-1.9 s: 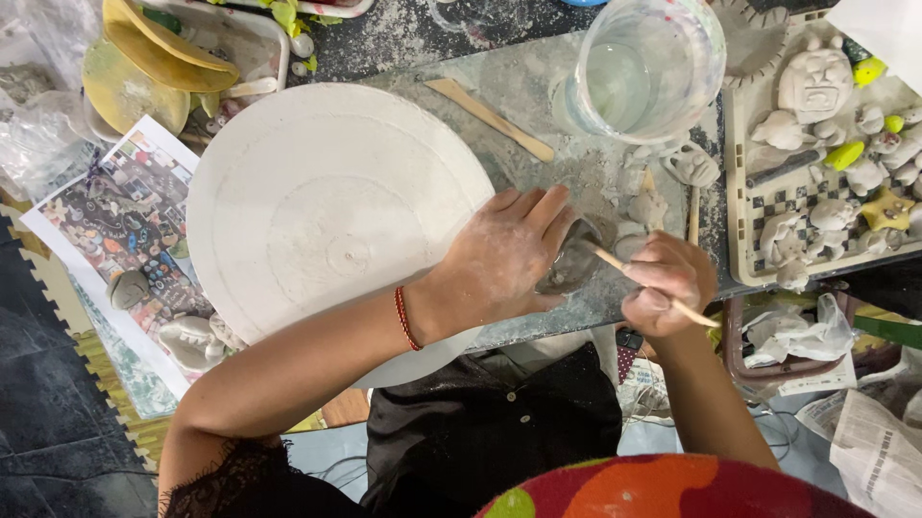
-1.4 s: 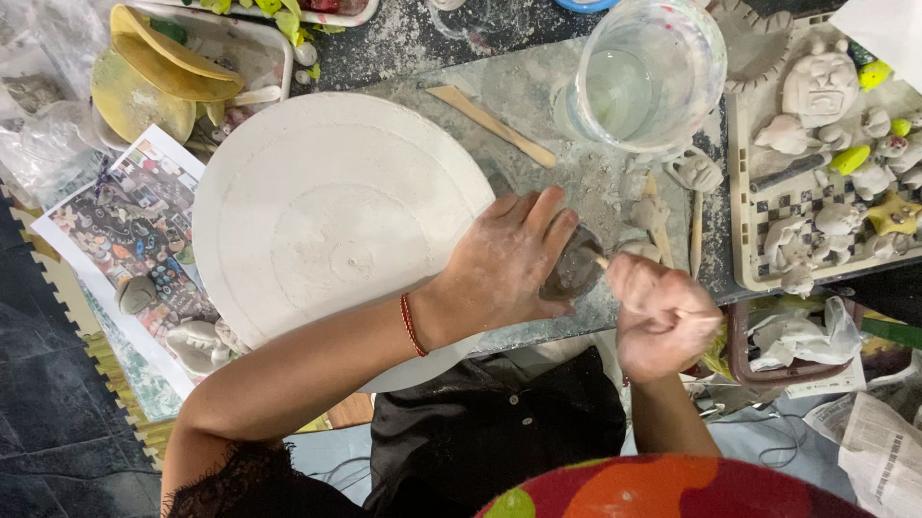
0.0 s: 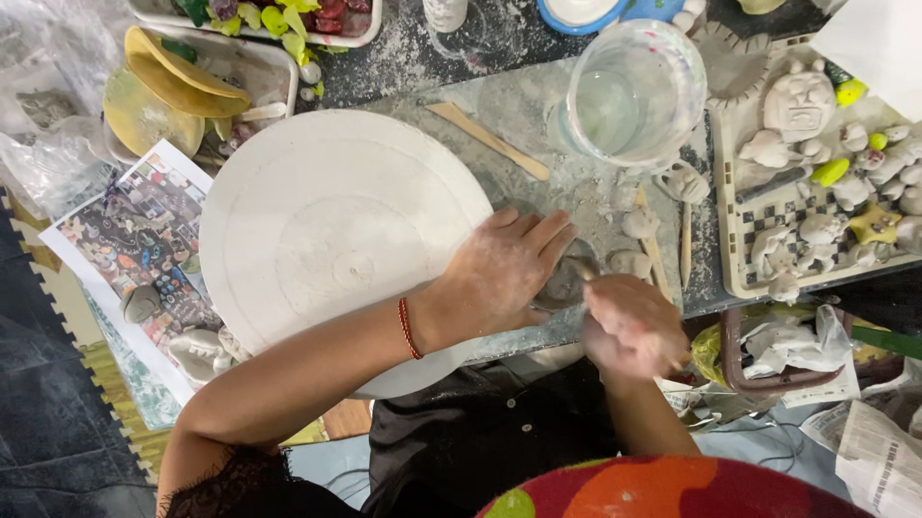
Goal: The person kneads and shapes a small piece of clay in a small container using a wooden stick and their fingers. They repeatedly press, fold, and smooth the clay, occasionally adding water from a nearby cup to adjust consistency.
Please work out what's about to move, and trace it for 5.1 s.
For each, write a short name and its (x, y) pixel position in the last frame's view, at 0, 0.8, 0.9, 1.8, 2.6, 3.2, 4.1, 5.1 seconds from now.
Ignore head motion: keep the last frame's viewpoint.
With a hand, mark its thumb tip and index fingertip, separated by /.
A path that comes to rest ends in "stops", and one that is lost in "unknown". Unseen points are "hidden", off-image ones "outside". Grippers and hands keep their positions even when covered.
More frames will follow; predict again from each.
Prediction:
wooden stirring stick: (617, 304) (617, 311) (618, 299) (627, 297) (607, 316) (586, 345) (578, 342) (620, 341)
left hand: (538, 325)/(560, 227) (540, 324)/(567, 230) (539, 328)/(565, 230) (541, 323)/(571, 231) (543, 320)/(577, 230) (535, 322)/(580, 233) (536, 289)/(582, 231) (536, 322)/(578, 229)
right hand: (664, 345)/(631, 337) (659, 330)/(629, 341) (679, 300)/(646, 322) (686, 294)/(640, 315) (609, 345)/(622, 348) (617, 366)/(602, 368) (624, 394)/(582, 383) (608, 345)/(623, 370)

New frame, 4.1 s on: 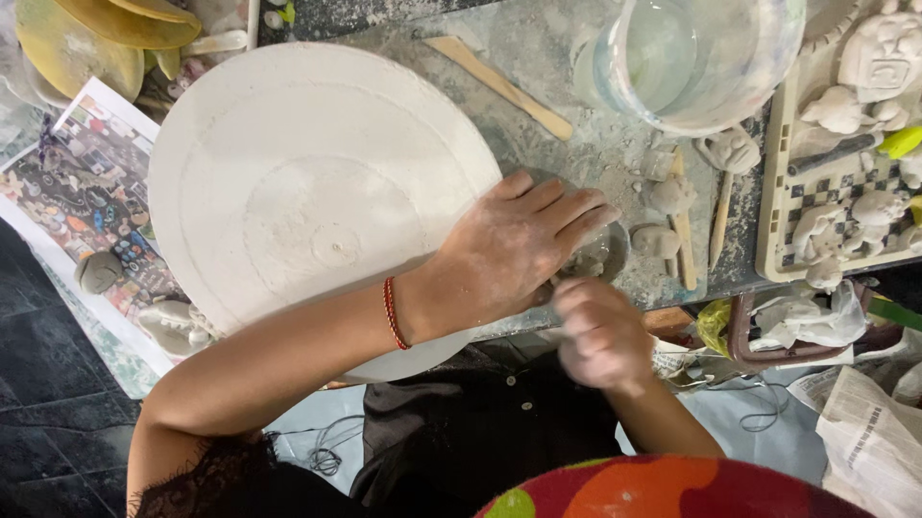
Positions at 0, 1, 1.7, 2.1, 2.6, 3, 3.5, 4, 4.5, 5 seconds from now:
wooden stirring stick: (588, 322) (640, 332) (647, 313) (619, 321) (634, 290) (643, 304) (670, 300) (604, 303) (638, 321) (579, 295)
left hand: (547, 265)/(608, 202) (543, 302)/(604, 199) (546, 308)/(599, 197) (547, 301)/(604, 193) (556, 298)/(604, 193) (548, 297)/(597, 190) (543, 278)/(597, 181) (548, 279)/(602, 184) (538, 286)/(602, 189) (557, 282)/(602, 189)
right hand: (635, 386)/(588, 365) (627, 339)/(639, 363) (669, 339)/(648, 340) (657, 381)/(625, 371) (696, 322)/(641, 330) (712, 348)/(663, 353) (746, 358)/(692, 361) (630, 335)/(606, 338) (691, 374)/(650, 366) (590, 328)/(566, 320)

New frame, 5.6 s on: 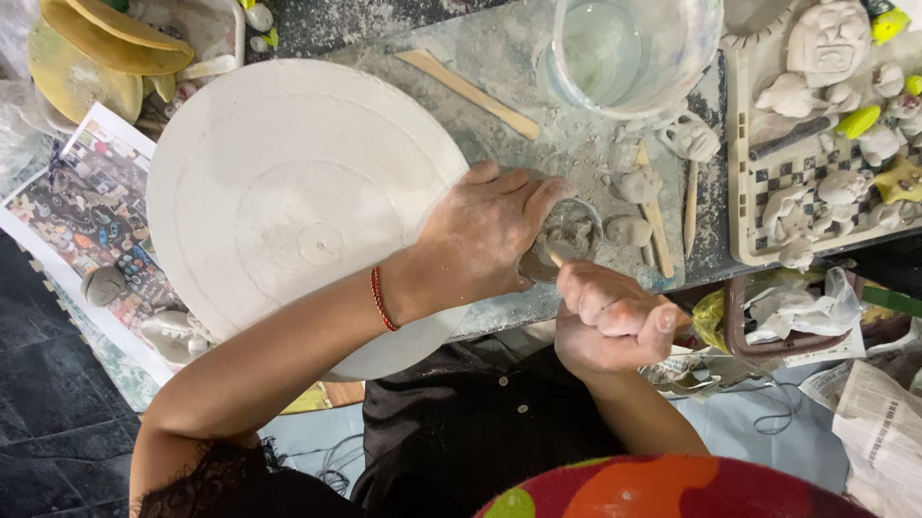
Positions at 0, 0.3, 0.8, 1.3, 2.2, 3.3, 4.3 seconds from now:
wooden stirring stick: (606, 291) (575, 276) (544, 231) (584, 251) (600, 299) (619, 296) (629, 302)
small clear cup of wet clay: (562, 239) (551, 232) (529, 209) (549, 241) (566, 253) (573, 252) (579, 259)
left hand: (520, 274)/(563, 184) (517, 271)/(550, 178) (510, 250)/(518, 168) (542, 278)/(530, 211) (587, 295)/(545, 214) (590, 295)/(551, 207) (590, 302)/(558, 217)
right hand: (673, 318)/(612, 339) (627, 288)/(589, 312) (570, 220)/(555, 251) (623, 243)/(605, 277) (667, 315)/(635, 334) (682, 322)/(645, 342) (685, 335)/(649, 354)

